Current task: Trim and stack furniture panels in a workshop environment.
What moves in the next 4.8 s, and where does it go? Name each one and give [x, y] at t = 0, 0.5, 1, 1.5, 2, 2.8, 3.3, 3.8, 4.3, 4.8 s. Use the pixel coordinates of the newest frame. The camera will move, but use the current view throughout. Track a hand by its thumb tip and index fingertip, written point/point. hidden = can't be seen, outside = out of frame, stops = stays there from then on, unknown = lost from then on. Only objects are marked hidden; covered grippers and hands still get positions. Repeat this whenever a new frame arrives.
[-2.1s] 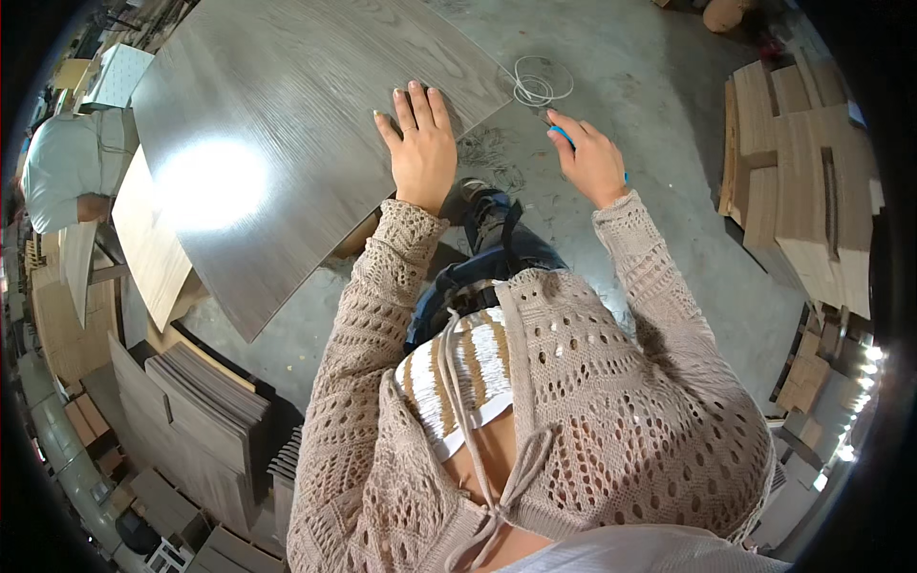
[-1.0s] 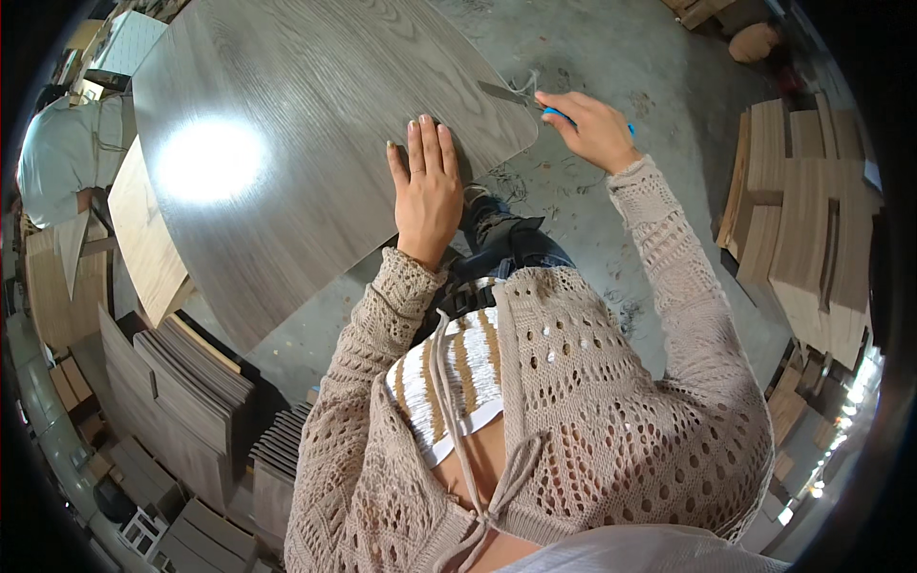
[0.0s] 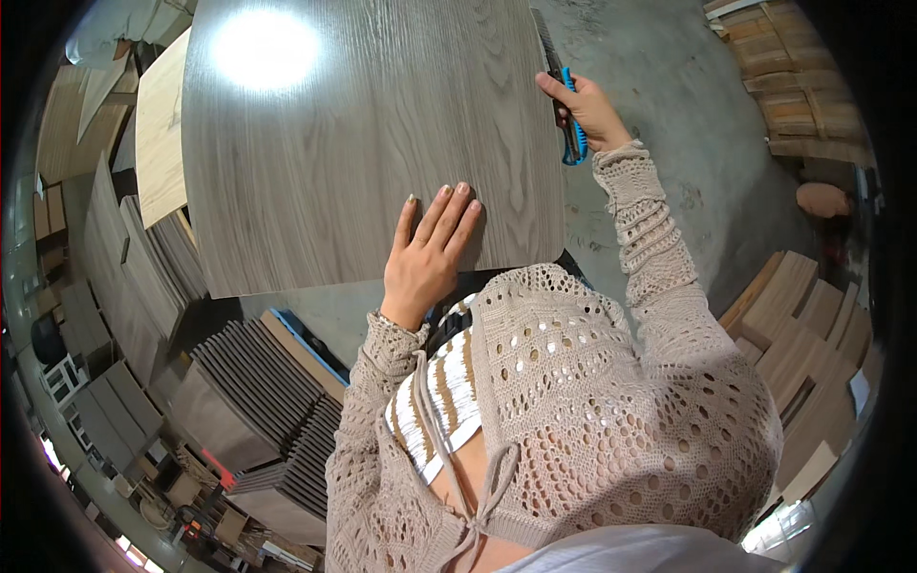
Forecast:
grey wood-grain panel: [372, 122] [338, 132] [319, 110] stops
blue utility knife: [565, 97] [518, 151] [512, 196] [518, 180] [517, 151] [532, 90] [523, 186] [516, 160] [522, 155] [527, 102]
left hand: [453, 244]/[476, 203] [352, 259]/[391, 224] [407, 89]/[403, 52] [394, 69]/[373, 35] [393, 73]/[369, 39] stops
right hand: [539, 78]/[551, 91] [496, 123]/[499, 142] [503, 199]/[508, 180] [507, 181]/[515, 164] [508, 155]/[515, 139] [519, 91]/[526, 81] [511, 189]/[516, 172] [504, 161]/[509, 145] [510, 157]/[517, 143] [517, 102]/[526, 92]

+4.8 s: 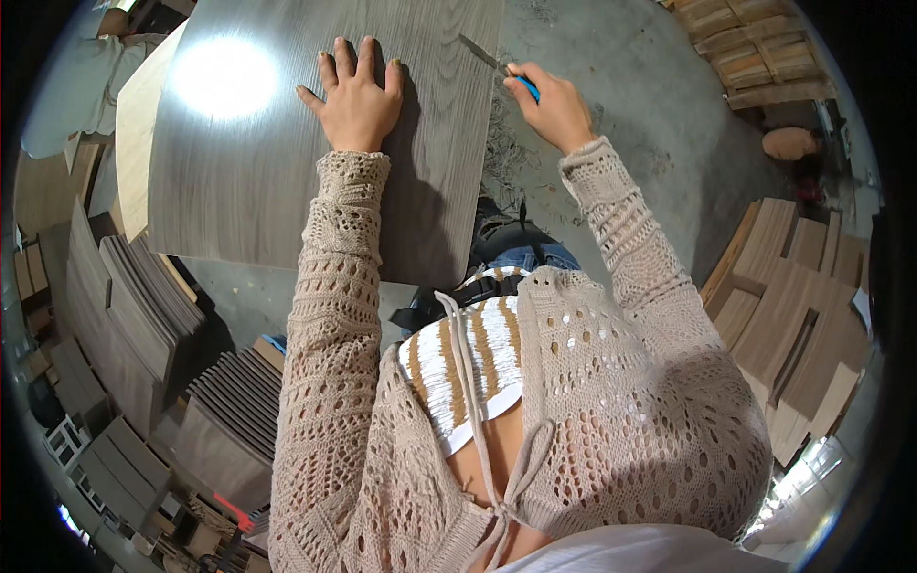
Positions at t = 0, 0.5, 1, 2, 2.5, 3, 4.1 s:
grey wood-grain panel: [324, 109] [325, 106] [326, 106] [304, 119] [284, 135] [309, 126] [322, 122]
blue utility knife: [520, 82] [530, 83] [525, 74] [513, 59] [477, 107] [516, 62] outside
right hand: [512, 81]/[518, 73] [518, 84]/[521, 75] [514, 76]/[519, 68] [502, 60]/[505, 51] [467, 109]/[473, 93] [509, 63]/[516, 57] outside

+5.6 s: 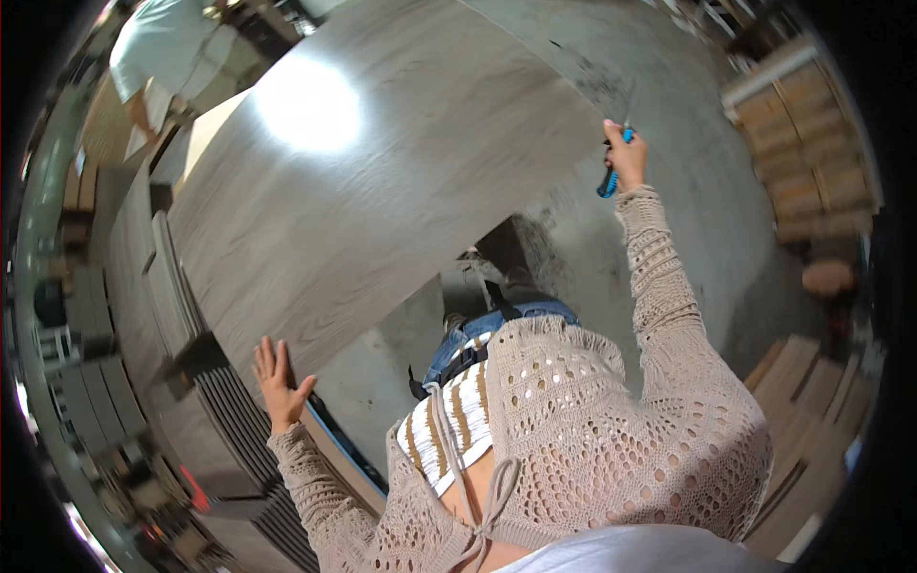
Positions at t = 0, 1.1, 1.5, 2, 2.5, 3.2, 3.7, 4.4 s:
grey wood-grain panel: [380, 165] [378, 170] [385, 165] [369, 186] [365, 187] [333, 186] [324, 192] [318, 186]
blue utility knife: [620, 148] [610, 249] [612, 222] [606, 251] [567, 180] [480, 57] [451, 14] [553, 100]
left hand: [315, 375]/[283, 341] [522, 214]/[532, 171] [526, 212]/[537, 165] [500, 237]/[510, 188] [485, 249]/[499, 207] [454, 282]/[473, 235] [465, 301]/[475, 265] [480, 329]/[479, 276]
right hand: [607, 121]/[609, 131] [605, 250]/[611, 235] [607, 223]/[611, 209] [598, 257]/[600, 239] [554, 185]/[556, 167] [470, 62]/[472, 53] [440, 18]/[442, 10] [536, 90]/[547, 102]

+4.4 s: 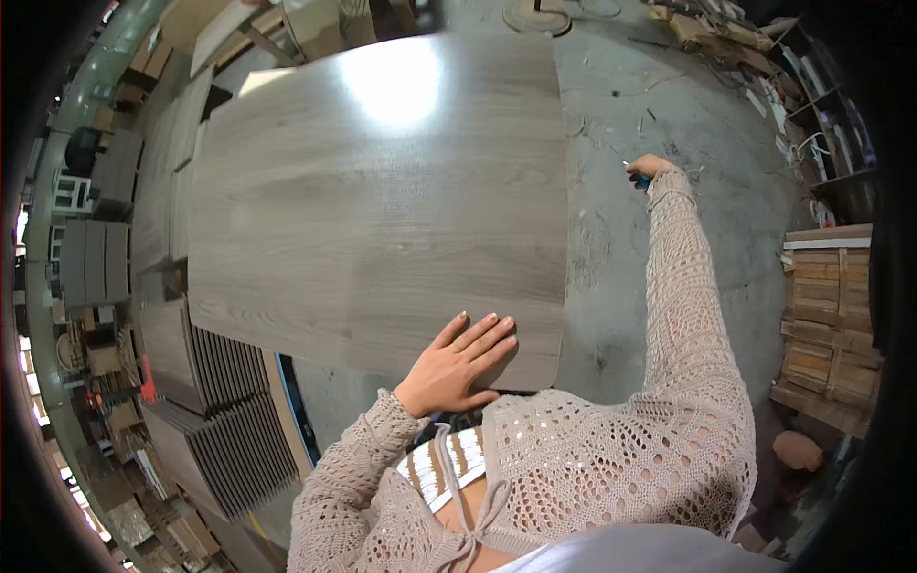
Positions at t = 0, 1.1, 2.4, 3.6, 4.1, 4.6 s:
grey wood-grain panel: [394, 201] [392, 190] [407, 238] [377, 260] [373, 260] [364, 233]
blue utility knife: [638, 178] [569, 66] [570, 185] hidden hidden [509, 405]
left hand: [495, 384]/[512, 341] [438, 317]/[457, 282] [437, 297]/[457, 257] [462, 288]/[479, 251] [474, 286]/[491, 248] [479, 266]/[489, 234]
right hand: [625, 162]/[631, 177] [551, 36]/[557, 56] [557, 172]/[575, 187] [593, 347]/[597, 361] [558, 376]/[557, 380] [517, 354]/[523, 362]

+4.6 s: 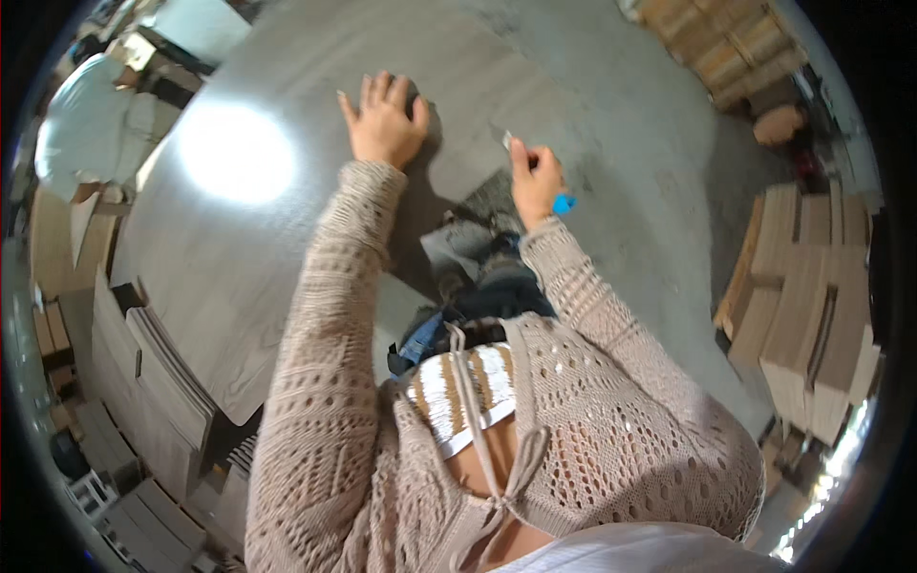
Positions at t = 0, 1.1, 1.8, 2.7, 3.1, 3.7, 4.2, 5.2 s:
grey wood-grain panel: [308, 165] [314, 155] [346, 143] [353, 141] [355, 154] [359, 176] [361, 192] [345, 168]
blue utility knife: [556, 201] hidden [539, 45] hidden hidden hidden [582, 159] [542, 252]
left hand: [421, 103]/[407, 78] [305, 401]/[318, 402] [384, 407]/[394, 405] [418, 227]/[393, 196] unknown
right hand: [516, 144]/[528, 159] [504, 39]/[512, 56] [480, 4]/[491, 20] outside outside/[437, 1] [466, 70]/[483, 82] [511, 163]/[530, 169] [579, 191]/[560, 213]

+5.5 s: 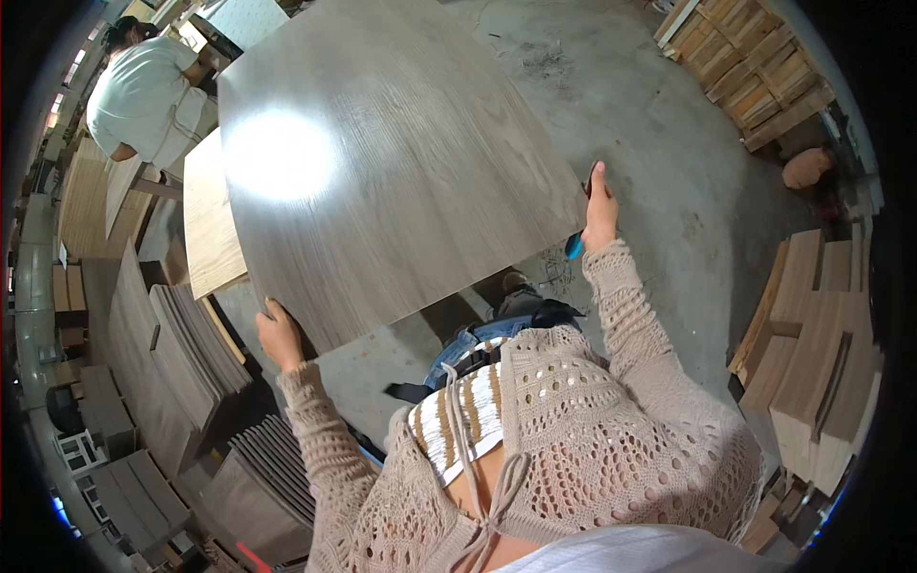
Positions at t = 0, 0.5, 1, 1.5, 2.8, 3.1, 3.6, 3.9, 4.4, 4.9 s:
grey wood-grain panel: [384, 160] [365, 179] [383, 186] [378, 185] [405, 146] [412, 132] [418, 130] [419, 126] [392, 101] [396, 88]
blue utility knife: [580, 229] [579, 227] [578, 226] [577, 224] hidden [574, 246] [570, 250] [567, 294] [583, 307] [614, 196]
left hand: [270, 300]/[271, 318] [327, 353]/[319, 362] [325, 353]/[322, 361] [337, 336]/[347, 336] [452, 223]/[455, 230] [462, 206]/[456, 214] [472, 205]/[470, 215] [481, 213]/[481, 218] [527, 254]/[525, 252] [552, 192]/[537, 154]
right hand: [600, 163]/[586, 187] [558, 71]/[557, 84] [570, 109]/[583, 123] [524, 187]/[540, 204] [510, 214]/[523, 232] [515, 220]/[526, 233] [509, 237]/[526, 245] [563, 246]/[558, 271] [577, 275]/[574, 294] [598, 177]/[602, 188]

